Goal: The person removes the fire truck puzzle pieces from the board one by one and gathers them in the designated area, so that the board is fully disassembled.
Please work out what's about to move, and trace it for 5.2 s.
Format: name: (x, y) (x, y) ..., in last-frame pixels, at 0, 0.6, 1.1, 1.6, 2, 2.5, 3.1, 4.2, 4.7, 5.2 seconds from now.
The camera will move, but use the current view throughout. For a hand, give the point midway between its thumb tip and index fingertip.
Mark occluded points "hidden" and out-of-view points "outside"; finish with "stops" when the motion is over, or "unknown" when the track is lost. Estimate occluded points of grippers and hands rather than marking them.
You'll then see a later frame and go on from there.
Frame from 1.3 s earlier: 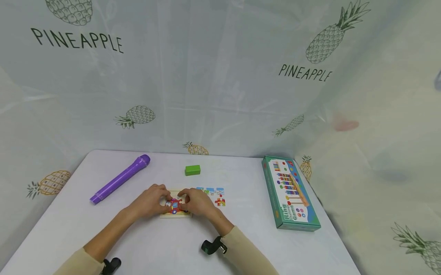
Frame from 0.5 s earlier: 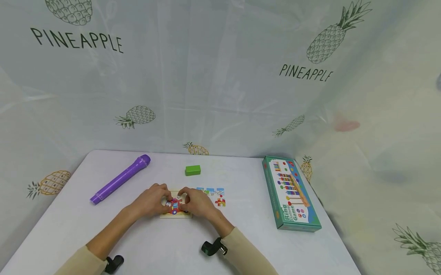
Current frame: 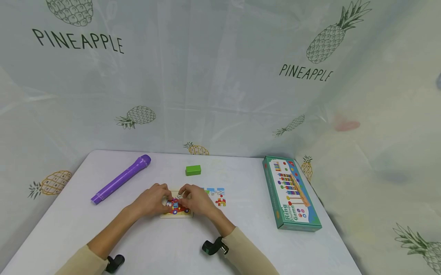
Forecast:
red and blue fire truck window puzzle piece: (177, 202) (181, 199) (203, 201) (210, 204) stops
right hand: (178, 201) (183, 195) (205, 196) (211, 200) (211, 200) (210, 199) (210, 199) (173, 205) stops

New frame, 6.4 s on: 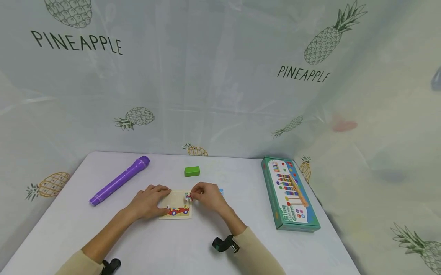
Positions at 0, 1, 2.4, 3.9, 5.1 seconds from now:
white and red fire truck puzzle piece: (187, 199) (197, 201) (197, 202) hidden hidden
left hand: (169, 203) (168, 203) (170, 204) (171, 214) (171, 214)
right hand: (191, 197) (199, 202) (197, 204) (185, 214) (187, 208)

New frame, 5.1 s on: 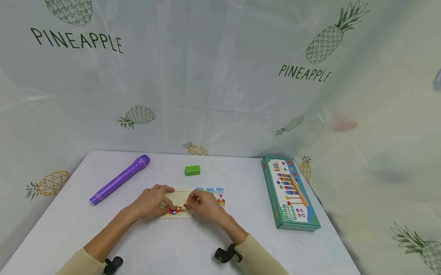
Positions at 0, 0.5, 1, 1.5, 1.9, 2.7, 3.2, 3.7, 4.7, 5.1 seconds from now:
corner puzzle piece with truck wheel: (187, 206) (209, 211) (221, 214) stops
right hand: (188, 207) (209, 209) (221, 212) (221, 211) (221, 211) (221, 212) (220, 212) (201, 210) (175, 215) (176, 214)

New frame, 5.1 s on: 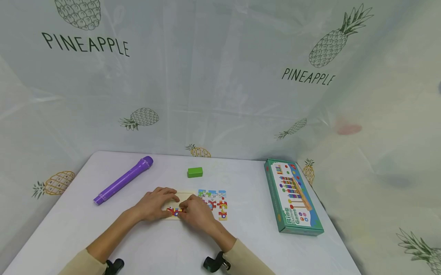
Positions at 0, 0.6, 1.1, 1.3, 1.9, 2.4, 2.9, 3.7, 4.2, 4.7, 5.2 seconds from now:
red edge puzzle piece with truck wheel: (178, 212) (178, 212) (184, 210) (193, 207) (210, 214) stops
red and yellow corner puzzle piece: (170, 212) (170, 212) (170, 212) (170, 212) (170, 212) (170, 212) (170, 212) (170, 212) (170, 211) (170, 211) (190, 207)
right hand: (178, 215) (179, 215) (186, 210) (195, 207) (212, 214) (214, 215) (213, 215) (186, 212) (169, 213) (171, 210) (191, 205)

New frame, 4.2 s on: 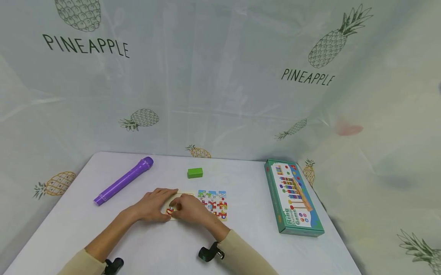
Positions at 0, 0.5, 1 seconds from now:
red and yellow corner puzzle piece: (170, 212) (170, 211) (190, 208)
right hand: (169, 214) (171, 211) (191, 205)

